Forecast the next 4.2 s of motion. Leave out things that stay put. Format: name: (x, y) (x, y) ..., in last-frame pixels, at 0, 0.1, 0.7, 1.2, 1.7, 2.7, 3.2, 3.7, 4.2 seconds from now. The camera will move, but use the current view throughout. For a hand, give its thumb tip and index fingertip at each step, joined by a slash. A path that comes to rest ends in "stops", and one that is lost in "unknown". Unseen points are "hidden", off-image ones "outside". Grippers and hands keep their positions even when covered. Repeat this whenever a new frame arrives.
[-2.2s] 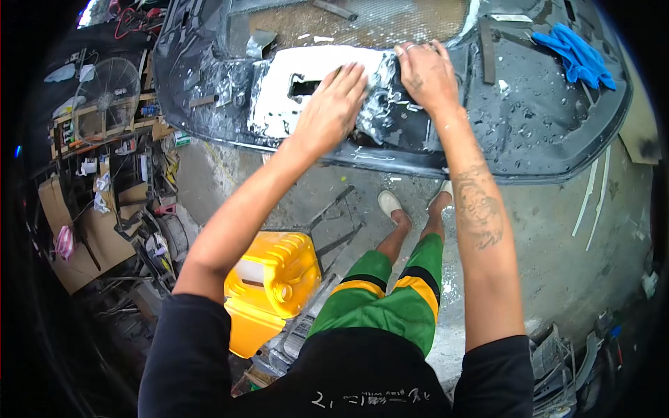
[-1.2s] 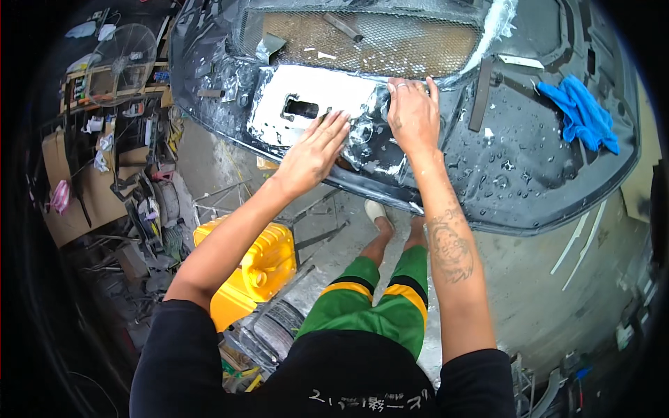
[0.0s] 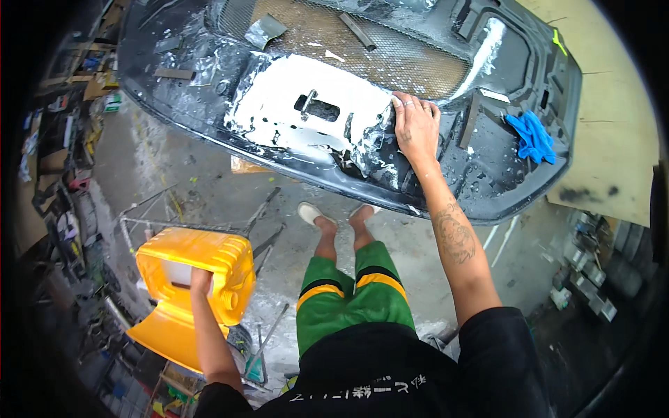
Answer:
small dark gray sandpaper piece: hidden hidden (198, 279) (308, 137) (274, 191) (327, 158) (330, 157) stops
left hand: (204, 250)/(208, 246) (202, 250)/(208, 246) (189, 272)/(194, 263) (294, 133)/(298, 125) (277, 180)/(267, 183) (338, 142)/(322, 146) (336, 139)/(324, 145) (341, 141)/(329, 148) (339, 135)/(326, 141)
right hand: (398, 99)/(398, 91) (394, 97)/(395, 90) (395, 95)/(397, 89) (324, 137)/(329, 83) (333, 85)/(341, 67) (334, 76)/(344, 66) stops

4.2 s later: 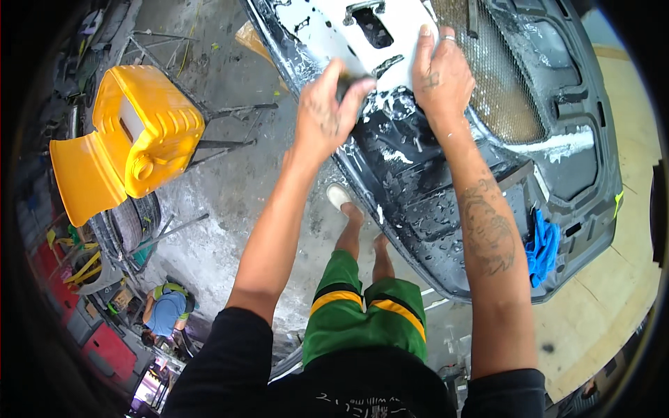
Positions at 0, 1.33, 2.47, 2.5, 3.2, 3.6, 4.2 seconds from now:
small dark gray sandpaper piece: (350, 84) (351, 71) (355, 80) (352, 92) (295, 102) (396, 127) (361, 132)
left hand: (375, 73)/(357, 71) (376, 61)/(356, 59) (380, 64)/(355, 71) (378, 76)/(354, 83) (296, 82)/(292, 85) (391, 128)/(386, 119) (360, 133)/(356, 125)
right hand: (421, 29)/(440, 34) (422, 28)/(441, 33) (423, 34)/(440, 39) (423, 34)/(439, 40) (411, 36)/(428, 32) (410, 157)/(416, 124) (391, 139)/(399, 111)

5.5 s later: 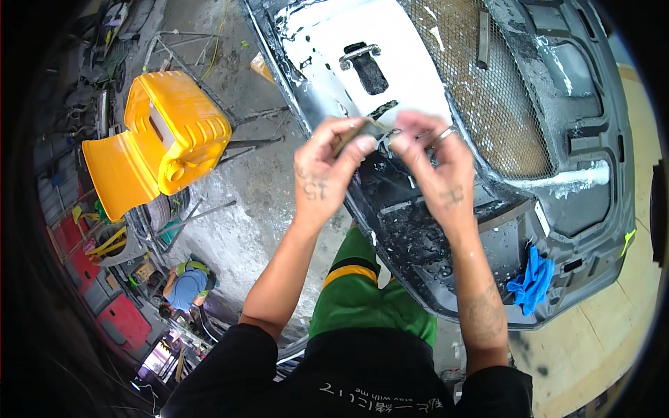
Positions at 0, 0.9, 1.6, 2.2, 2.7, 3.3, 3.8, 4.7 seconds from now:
small dark gray sandpaper piece: (361, 134) (350, 89) (350, 98) (349, 79) (345, 80) (354, 85) (349, 81) (357, 78)
left hand: (369, 139)/(363, 121) (360, 89)/(349, 79) (363, 88)/(347, 97) (362, 67)/(344, 80) (358, 73)/(342, 83) (361, 83)/(348, 89) (355, 70)/(348, 84) (362, 71)/(355, 87)
right hand: (391, 145)/(401, 113) (408, 64)/(434, 48) (408, 63)/(429, 48) (406, 63)/(428, 45) (405, 65)/(425, 48) (414, 62)/(434, 41) (399, 59)/(420, 42) (398, 61)/(419, 40)

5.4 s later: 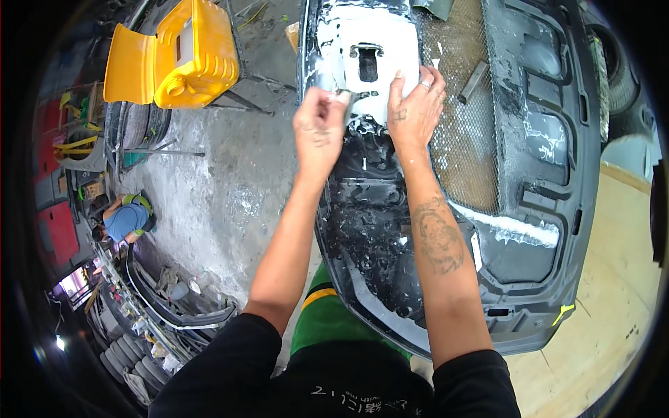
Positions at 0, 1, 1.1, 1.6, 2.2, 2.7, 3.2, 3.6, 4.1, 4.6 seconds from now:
left hand: (344, 94)/(337, 103) (371, 94)/(372, 65) (372, 99)/(374, 71) (371, 93)/(375, 71) (354, 79)/(358, 63) (367, 88)/(371, 80) (371, 82)/(380, 77) (360, 84)/(369, 81) (360, 85)/(372, 81) (352, 88)/(368, 82)

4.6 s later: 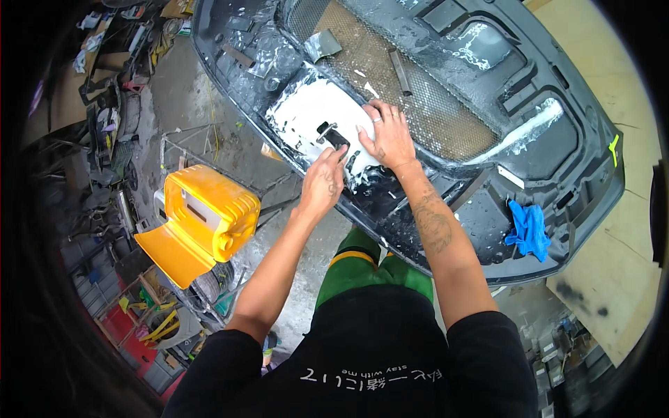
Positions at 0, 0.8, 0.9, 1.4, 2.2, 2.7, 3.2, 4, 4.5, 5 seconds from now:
left hand: (341, 156)/(346, 143) (346, 153)/(349, 140) (344, 158)/(346, 146) (349, 142)/(349, 134) (346, 152)/(346, 140) (327, 164)/(336, 147) (345, 157)/(345, 141) (348, 160)/(347, 148) (347, 154)/(347, 140) (197, 213)/(196, 208)
right hand: (360, 125)/(368, 103) (361, 121)/(370, 99) (359, 122)/(367, 101) (359, 117)/(367, 96) (358, 122)/(366, 101) (361, 122)/(369, 99) (360, 122)/(366, 100) (360, 125)/(368, 103) (359, 122)/(367, 100) (377, 118)/(380, 97)

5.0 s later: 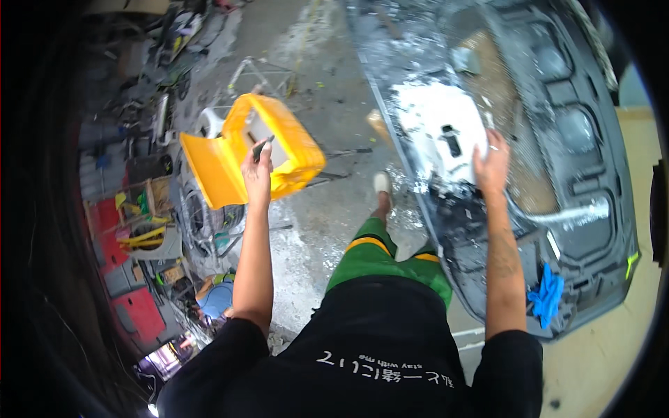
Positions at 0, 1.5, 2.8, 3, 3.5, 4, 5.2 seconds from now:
small dark gray sandpaper piece: (261, 147) (418, 147) (417, 195) (419, 194) (444, 149) hidden hidden
left hand: (269, 145)/(269, 139) (432, 152)/(428, 146) (413, 199)/(404, 192) (416, 198)/(412, 197) (445, 150)/(440, 144) (449, 153)/(445, 152) (445, 154)/(441, 153)
right hand: (477, 144)/(487, 128) (487, 151)/(517, 147) (424, 196)/(424, 191) (425, 191)/(425, 192) (479, 149)/(495, 143) (471, 135)/(482, 134) (470, 136)/(479, 134)

